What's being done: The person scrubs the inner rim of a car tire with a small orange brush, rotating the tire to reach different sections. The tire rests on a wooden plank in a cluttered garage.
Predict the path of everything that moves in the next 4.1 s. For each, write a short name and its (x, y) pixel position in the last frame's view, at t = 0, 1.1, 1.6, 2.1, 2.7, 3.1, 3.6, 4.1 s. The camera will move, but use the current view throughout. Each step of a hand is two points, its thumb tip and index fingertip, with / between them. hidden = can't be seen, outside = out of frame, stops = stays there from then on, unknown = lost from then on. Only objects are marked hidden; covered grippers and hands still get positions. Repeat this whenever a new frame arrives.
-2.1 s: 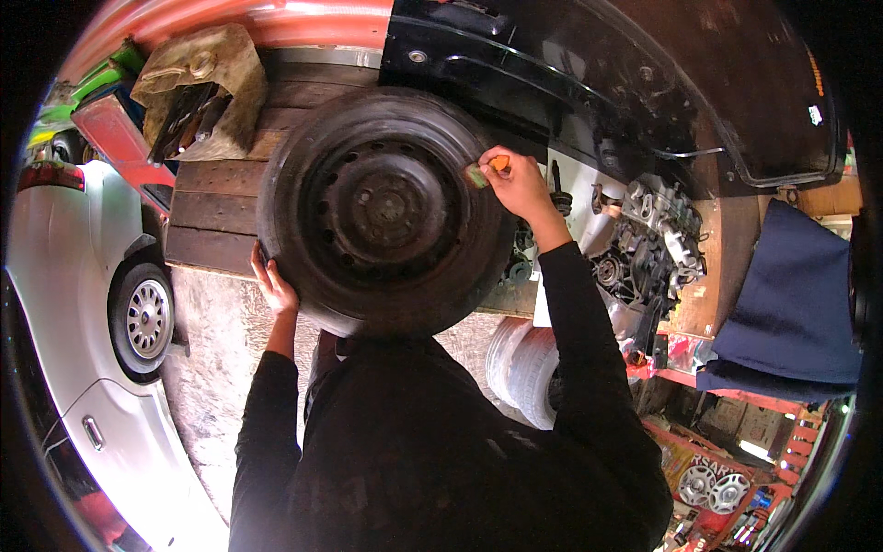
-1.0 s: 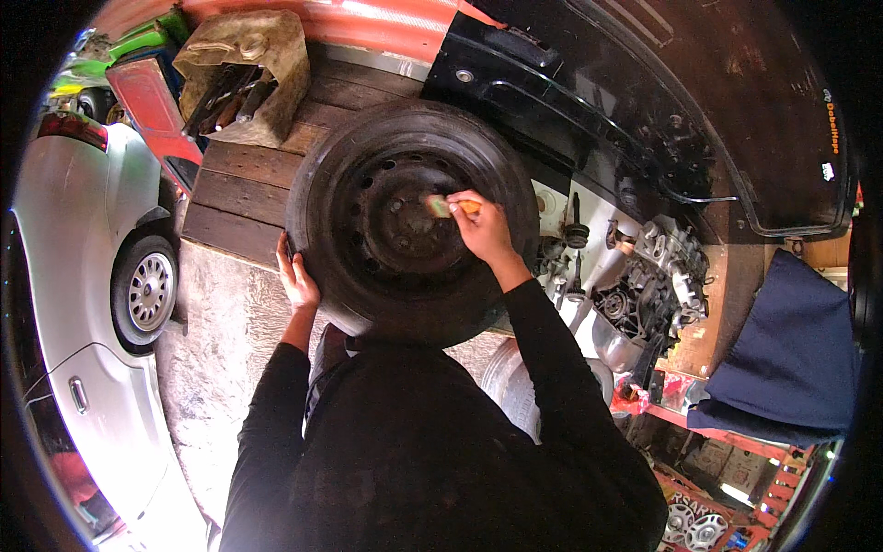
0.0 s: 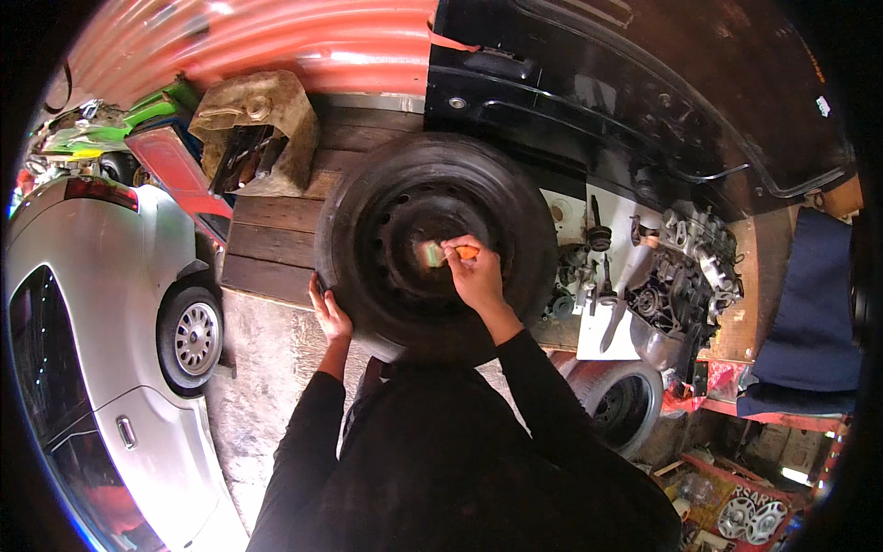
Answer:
small orange-handled brush: (448, 254) (368, 258) (409, 177) (405, 192) (373, 212) (377, 255) (446, 297) (486, 196)
right hand: (445, 251)/(446, 250) (369, 253)/(368, 250) (401, 176)/(404, 176) (394, 189)/(396, 188) (362, 219)/(369, 221) (368, 267)/(373, 269) (444, 300)/(439, 296) (480, 200)/(479, 193)

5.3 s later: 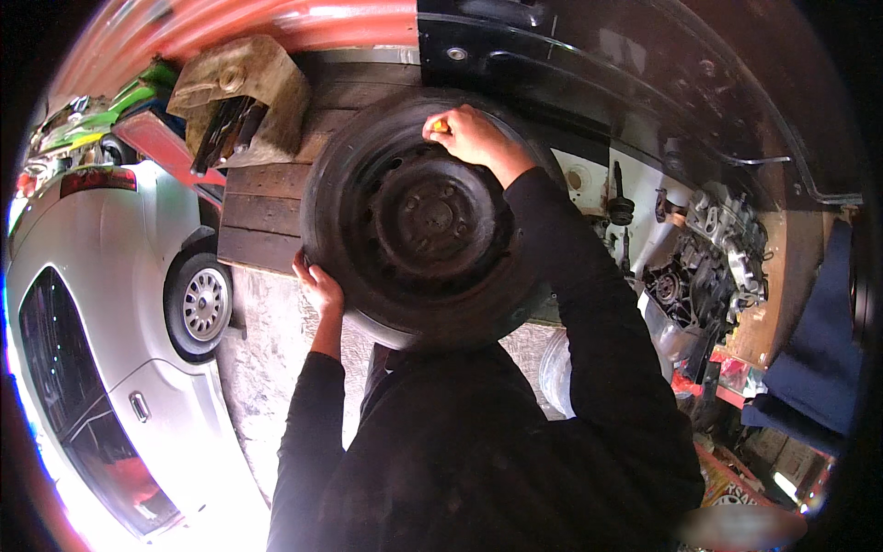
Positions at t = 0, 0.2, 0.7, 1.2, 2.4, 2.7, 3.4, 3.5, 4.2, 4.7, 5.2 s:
small orange-handled brush: (437, 128) (406, 139) (356, 207) (409, 157) (378, 255) (380, 243) (386, 252) (376, 246) (387, 233) (438, 275) (470, 282)
right hand: (431, 135)/(427, 133) (406, 147)/(404, 145) (368, 206)/(363, 211) (395, 149)/(396, 144) (369, 257)/(364, 255) (369, 251)/(361, 252) (376, 262)/(373, 261) (368, 255)/(363, 254) (373, 236)/(369, 227) (426, 285)/(417, 278) (470, 294)/(456, 291)

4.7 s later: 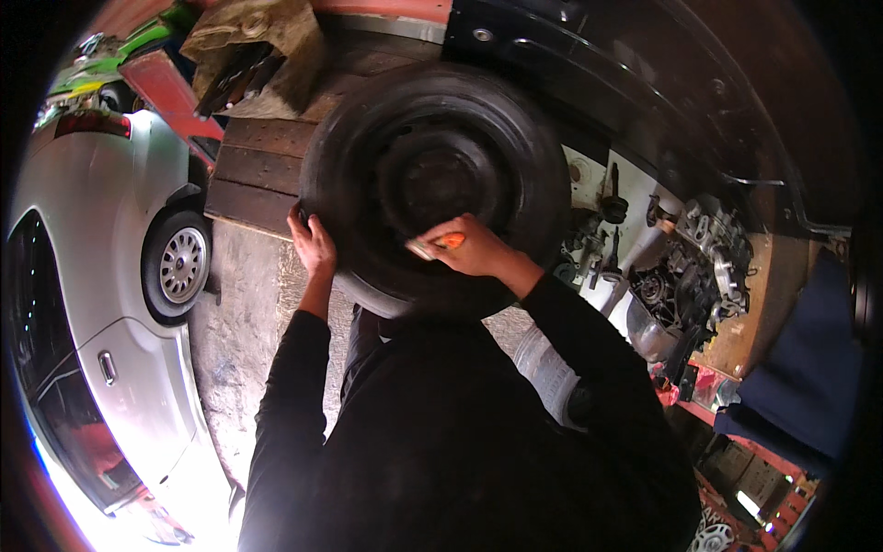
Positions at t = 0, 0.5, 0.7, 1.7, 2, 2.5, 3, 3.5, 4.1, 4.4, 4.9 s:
small orange-handled brush: (436, 244) (465, 256) (461, 240) (512, 212) (531, 162) (525, 183) (519, 221) (520, 213) (512, 233) (524, 231) (523, 223)
right hand: (423, 253)/(414, 245) (465, 268)/(451, 264) (458, 250)/(450, 245) (509, 217)/(502, 213) (516, 155)/(521, 156) (513, 183)/(520, 185) (511, 215)/(516, 213) (512, 211)/(513, 211) (507, 226)/(504, 218) (517, 223)/(513, 216) (517, 215)/(512, 207)

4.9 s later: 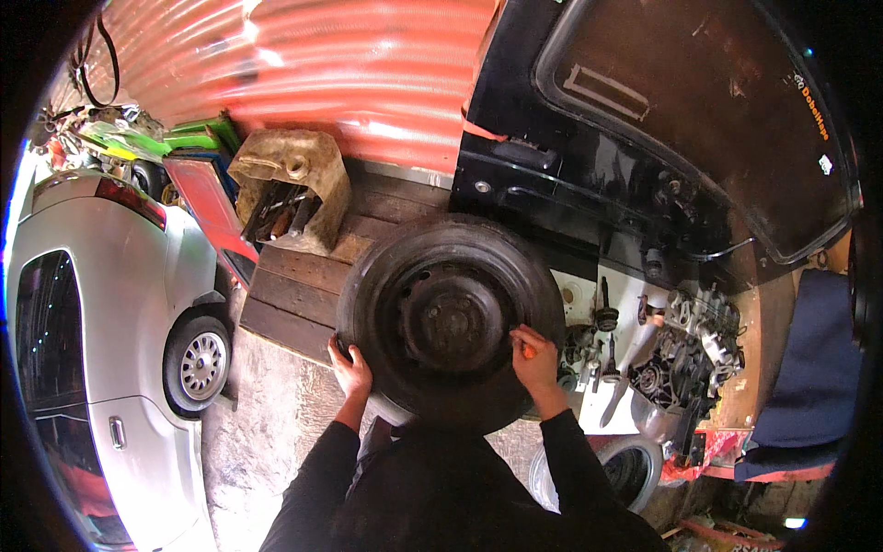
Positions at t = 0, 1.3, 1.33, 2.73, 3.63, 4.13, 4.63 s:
small orange-handled brush: (524, 346) (481, 271) (493, 268) (515, 334) (553, 321) (579, 292) (563, 344)
left hand: (350, 347)/(332, 335) (350, 353)/(332, 340) (351, 351)/(334, 338) (340, 345)/(327, 331) (335, 343)/(321, 333) stops
right hand: (518, 341)/(514, 334) (471, 273)/(468, 269) (484, 271)/(483, 268) (512, 331)/(511, 326) (544, 314)/(544, 310) (573, 289)/(572, 285) (553, 343)/(549, 336)

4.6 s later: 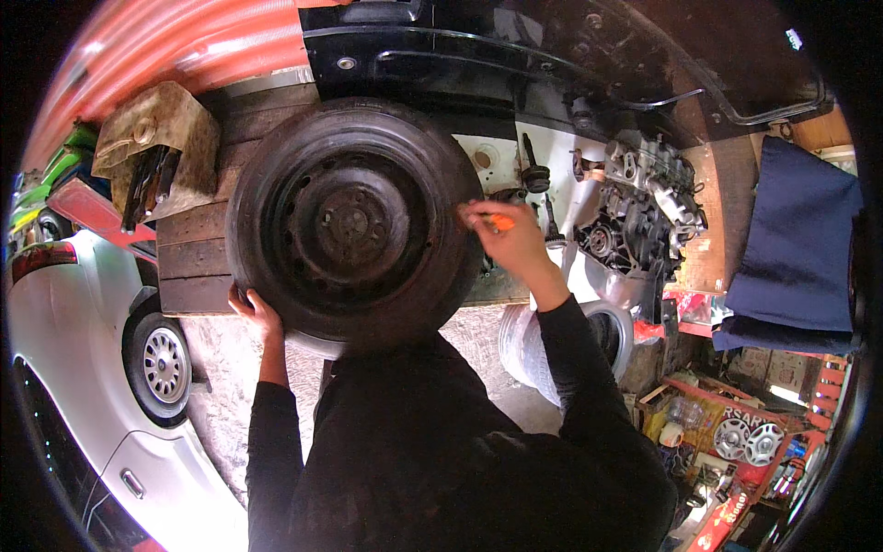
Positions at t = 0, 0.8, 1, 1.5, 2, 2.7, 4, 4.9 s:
small orange-handled brush: (486, 218) (371, 307) (363, 276) (371, 325) (340, 324) (227, 243) (350, 77) (428, 86)
left hand: (247, 290)/(233, 283) (257, 283)/(239, 278) (260, 282)/(242, 277) (259, 282)/(242, 277) (247, 299)/(246, 275) (247, 301)/(249, 280) stops
right hand: (472, 219)/(466, 212) (363, 310)/(358, 307) (351, 283)/(344, 275) (367, 328)/(362, 322) (331, 329)/(323, 326) (218, 247)/(218, 248) (338, 74)/(335, 73) (421, 83)/(416, 81)

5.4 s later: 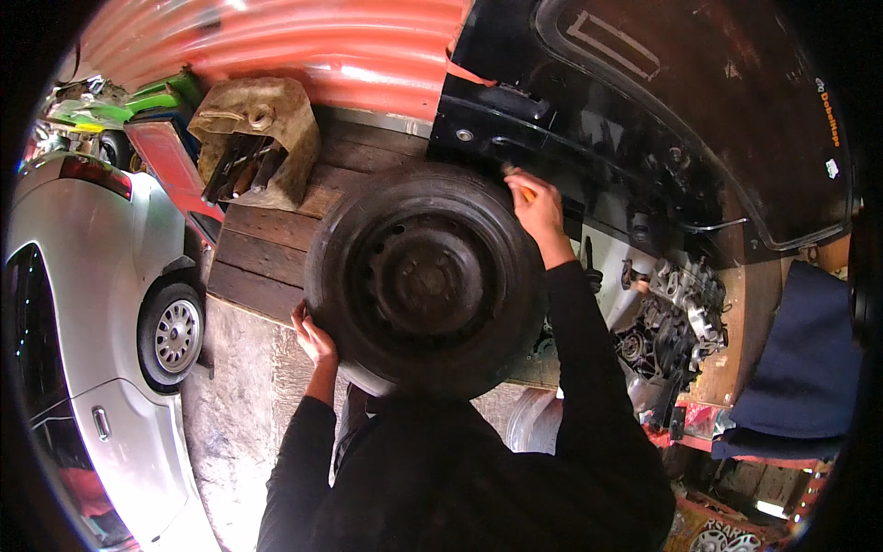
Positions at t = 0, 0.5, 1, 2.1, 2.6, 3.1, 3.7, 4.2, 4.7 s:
small orange-handled brush: (520, 185) (487, 220) (468, 209) (438, 206) (436, 209) (425, 215) (405, 220) (375, 266) (374, 321)
left hand: (305, 316)/(302, 298) (308, 313)/(302, 299) (309, 313)/(303, 299) (316, 312)/(309, 299) (318, 313)/(309, 300) (321, 313)/(311, 299) stops
right hand: (514, 181)/(512, 178) (478, 217)/(478, 214) (455, 213)/(452, 211) (429, 200)/(429, 197) (423, 206)/(422, 203) (431, 202)/(436, 209) (409, 224)/(418, 220) (377, 271)/(369, 264) (381, 327)/(366, 322)

